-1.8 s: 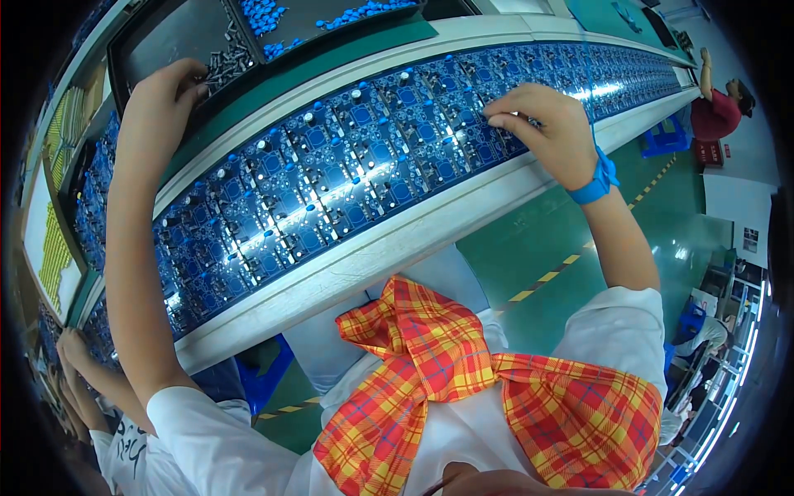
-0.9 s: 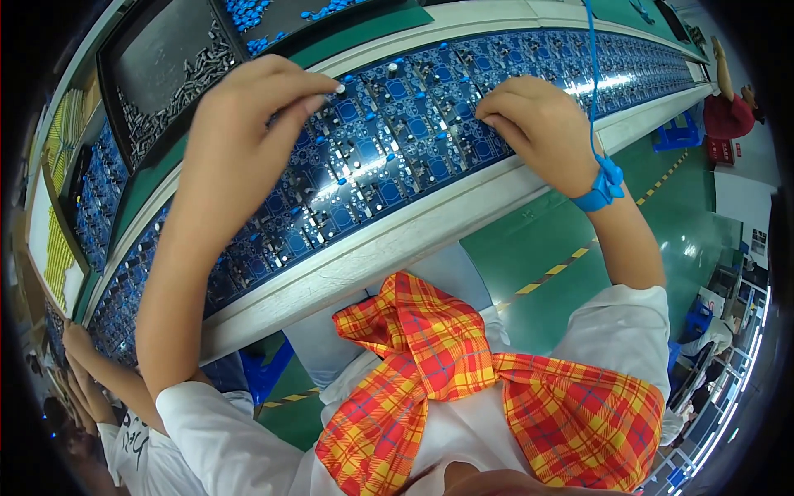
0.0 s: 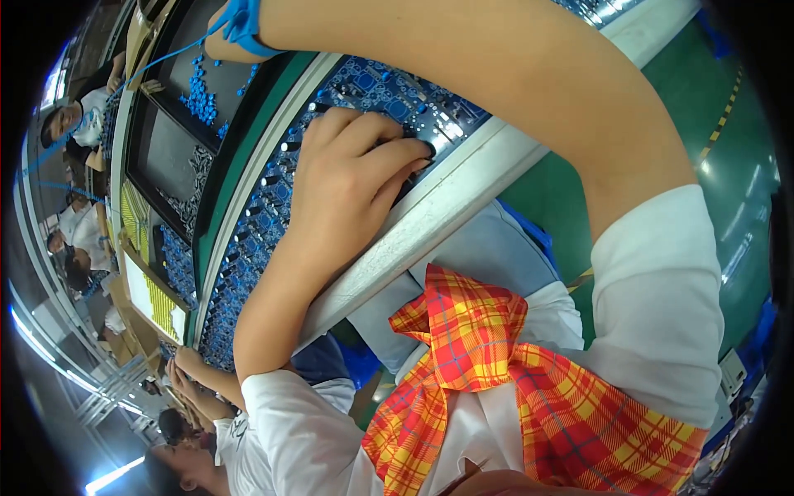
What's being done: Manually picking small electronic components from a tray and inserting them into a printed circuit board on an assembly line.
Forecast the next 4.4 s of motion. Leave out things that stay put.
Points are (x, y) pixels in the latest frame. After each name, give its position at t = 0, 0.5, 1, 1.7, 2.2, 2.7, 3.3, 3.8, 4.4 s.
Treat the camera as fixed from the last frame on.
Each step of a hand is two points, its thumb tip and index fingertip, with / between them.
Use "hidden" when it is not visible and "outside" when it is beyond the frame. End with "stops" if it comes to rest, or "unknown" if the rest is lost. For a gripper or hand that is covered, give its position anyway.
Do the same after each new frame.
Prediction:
small black cylindrical capacitor: hidden hidden hidden hidden hidden hidden (261, 120) (354, 77) (378, 74)
left hand: (410, 165)/(415, 151) (415, 171)/(428, 150) (198, 171)/(191, 155) (193, 187)/(189, 186) (191, 189)/(186, 186) (194, 181)/(190, 178) (243, 130)/(244, 118) (341, 81)/(351, 66) (364, 67)/(377, 59)
right hand: (224, 56)/(223, 55) (225, 44)/(229, 36) outside outside outside (402, 3)/(392, 2) outside (274, 14)/(278, 12) (217, 24)/(223, 18)

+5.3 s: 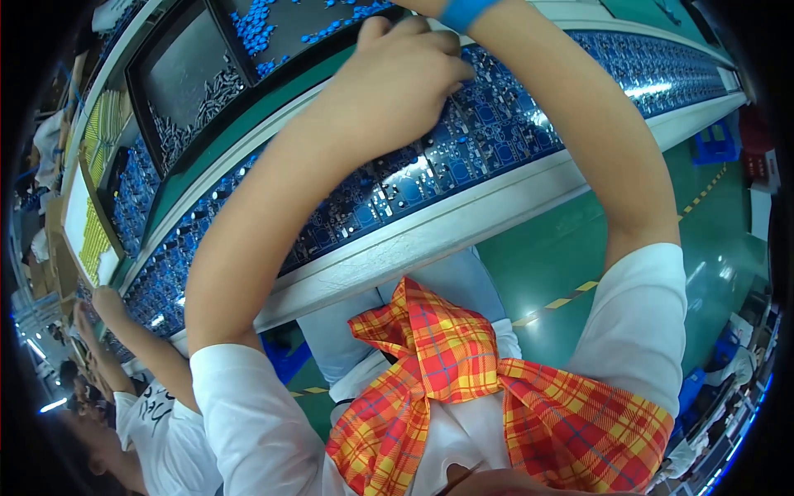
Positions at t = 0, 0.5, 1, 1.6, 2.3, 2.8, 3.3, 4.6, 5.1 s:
small black cylindrical capacitor: hidden hidden hidden (329, 100) (469, 128) (470, 133) hidden hidden hidden
left hand: (434, 75)/(452, 71) (204, 111)/(207, 83) (207, 103)/(208, 94) (311, 103)/(316, 88) (449, 124)/(471, 111) (446, 124)/(476, 123) (479, 127)/(504, 131) (222, 76)/(219, 72) (269, 63)/(277, 52)
right hand: outside (519, 82)/(508, 69) (509, 79)/(502, 73) (455, 6)/(447, 0) outside (382, 1)/outside outside (536, 122)/(528, 116) (534, 132)/(526, 123)

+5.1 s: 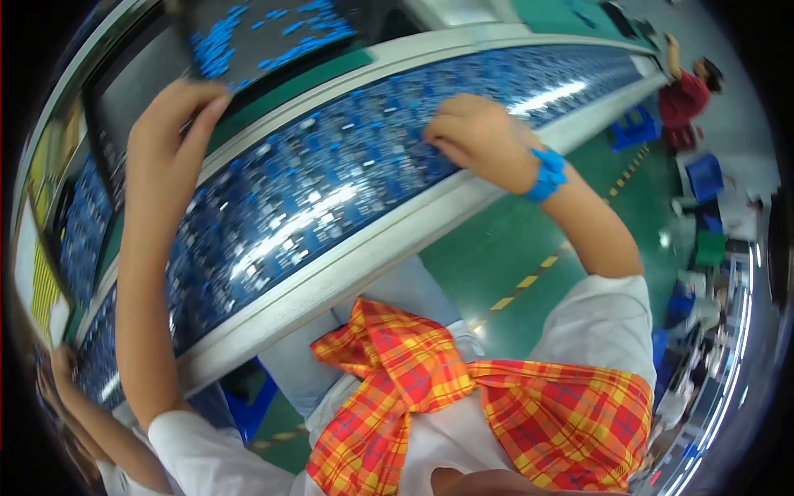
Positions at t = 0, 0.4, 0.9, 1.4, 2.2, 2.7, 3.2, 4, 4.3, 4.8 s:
small black cylindrical capacitor: hidden (277, 156) (316, 158) (395, 143) (394, 180) (406, 185) hidden hidden hidden hidden
left hand: (214, 103)/(220, 93) (260, 151)/(267, 142) (302, 159)/(310, 150) (362, 151)/(365, 141) (377, 180)/(394, 167) (390, 187)/(409, 178) (318, 143)/(343, 117) (158, 142)/(153, 133) (162, 138)/(155, 134) (173, 128)/(163, 129)
right hand: (443, 143)/(435, 137) (353, 78)/(341, 73) (234, 71)/(232, 63) outside (271, 31)/(266, 29) (269, 27)/(265, 28) (348, 23)/(340, 19) (425, 70)/(421, 67) (421, 69)/(417, 67) (426, 75)/(419, 68)

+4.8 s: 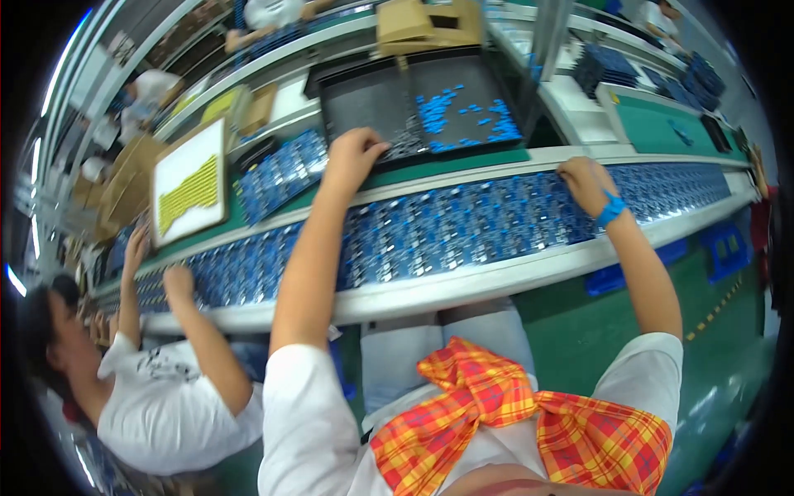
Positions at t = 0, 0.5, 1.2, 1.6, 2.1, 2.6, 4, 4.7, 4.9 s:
small black cylindrical capacitor: hidden hidden (405, 147) (507, 181) (521, 190) (536, 196) hidden hidden hidden
left hand: (386, 147)/(377, 144) (391, 146)/(384, 143) (404, 146)/(400, 142) (501, 182)/(502, 175) (514, 191)/(520, 187) (531, 193)/(535, 192) (542, 187)/(547, 191) stops
right hand: (566, 175)/(562, 170) (456, 131)/(451, 118) (490, 163)/(488, 156) (593, 286)/(595, 281) (538, 334)/(537, 329) (527, 336)/(525, 332) stops

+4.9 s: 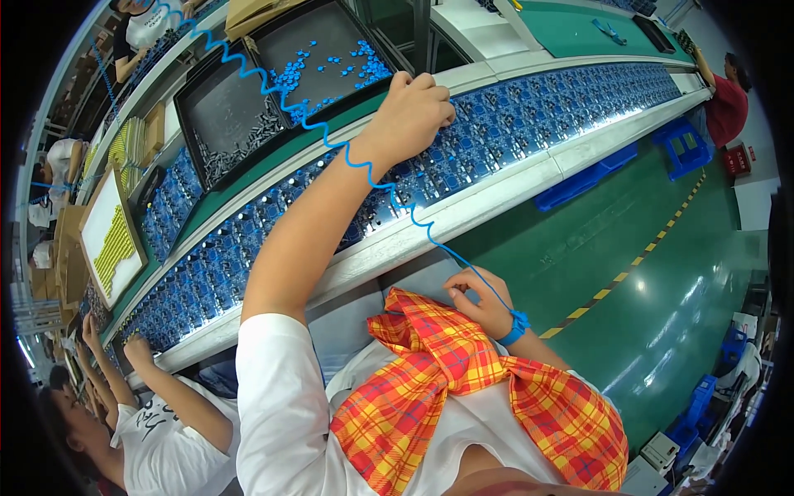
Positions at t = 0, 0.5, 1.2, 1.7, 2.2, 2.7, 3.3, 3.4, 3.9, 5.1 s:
small black cylindrical capacitor: hidden hidden hidden hidden hidden hidden hidden hidden (322, 260) (344, 175)
left hand: (441, 121)/(447, 123) (439, 122)/(445, 120) (250, 151)/(246, 142) (244, 150)/(238, 146) (240, 142)/(237, 142) (235, 183)/(233, 183) (273, 268)/(270, 262) (292, 267)/(289, 260) (314, 266)/(313, 259) (337, 183)/(336, 173)
right hand: (453, 293)/(451, 286) (455, 283)/(454, 276) (478, 119)/(472, 114) (480, 123)/(477, 119) (435, 91)/(435, 86) (536, 81)/(561, 60) (584, 108)/(604, 98) (590, 107)/(606, 97) (598, 105)/(607, 95) (374, 67)/(371, 62)

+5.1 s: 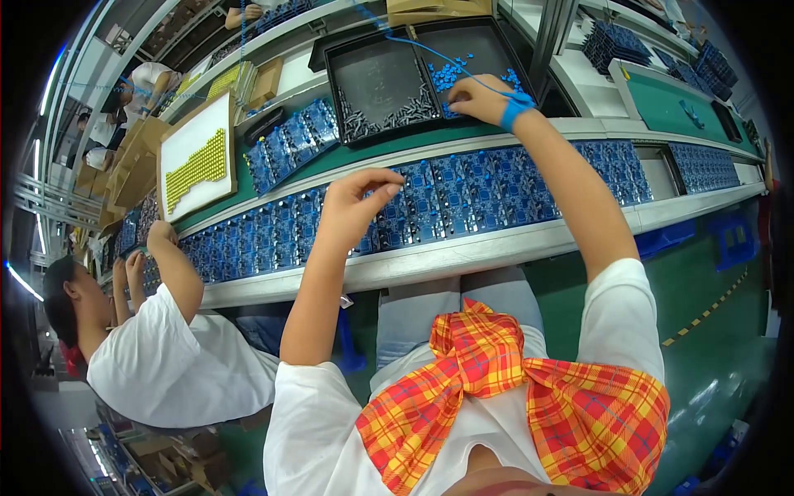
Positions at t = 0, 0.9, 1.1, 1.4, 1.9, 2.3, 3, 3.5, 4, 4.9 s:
small black cylindrical capacitor: (403, 185) (446, 189) (457, 189) (455, 179) (468, 202) (463, 201) hidden hidden hidden hidden
left hand: (396, 189)/(398, 181) (441, 190)/(444, 177) (449, 190)/(454, 178) (450, 182)/(457, 172) (451, 199)/(465, 192) (447, 200)/(463, 195) (462, 183)/(470, 177) (467, 179)/(468, 174) (471, 174)/(471, 170) (410, 108)/(407, 102)
right hand: (456, 103)/(456, 97) (500, 82)/(502, 80) (525, 101)/(524, 98) (557, 219)/(552, 208) (556, 277)/(557, 262) (555, 276)/(557, 262) (553, 275)/(554, 265) (555, 275)/(556, 265) (554, 276)/(556, 263) (511, 198)/(499, 192)

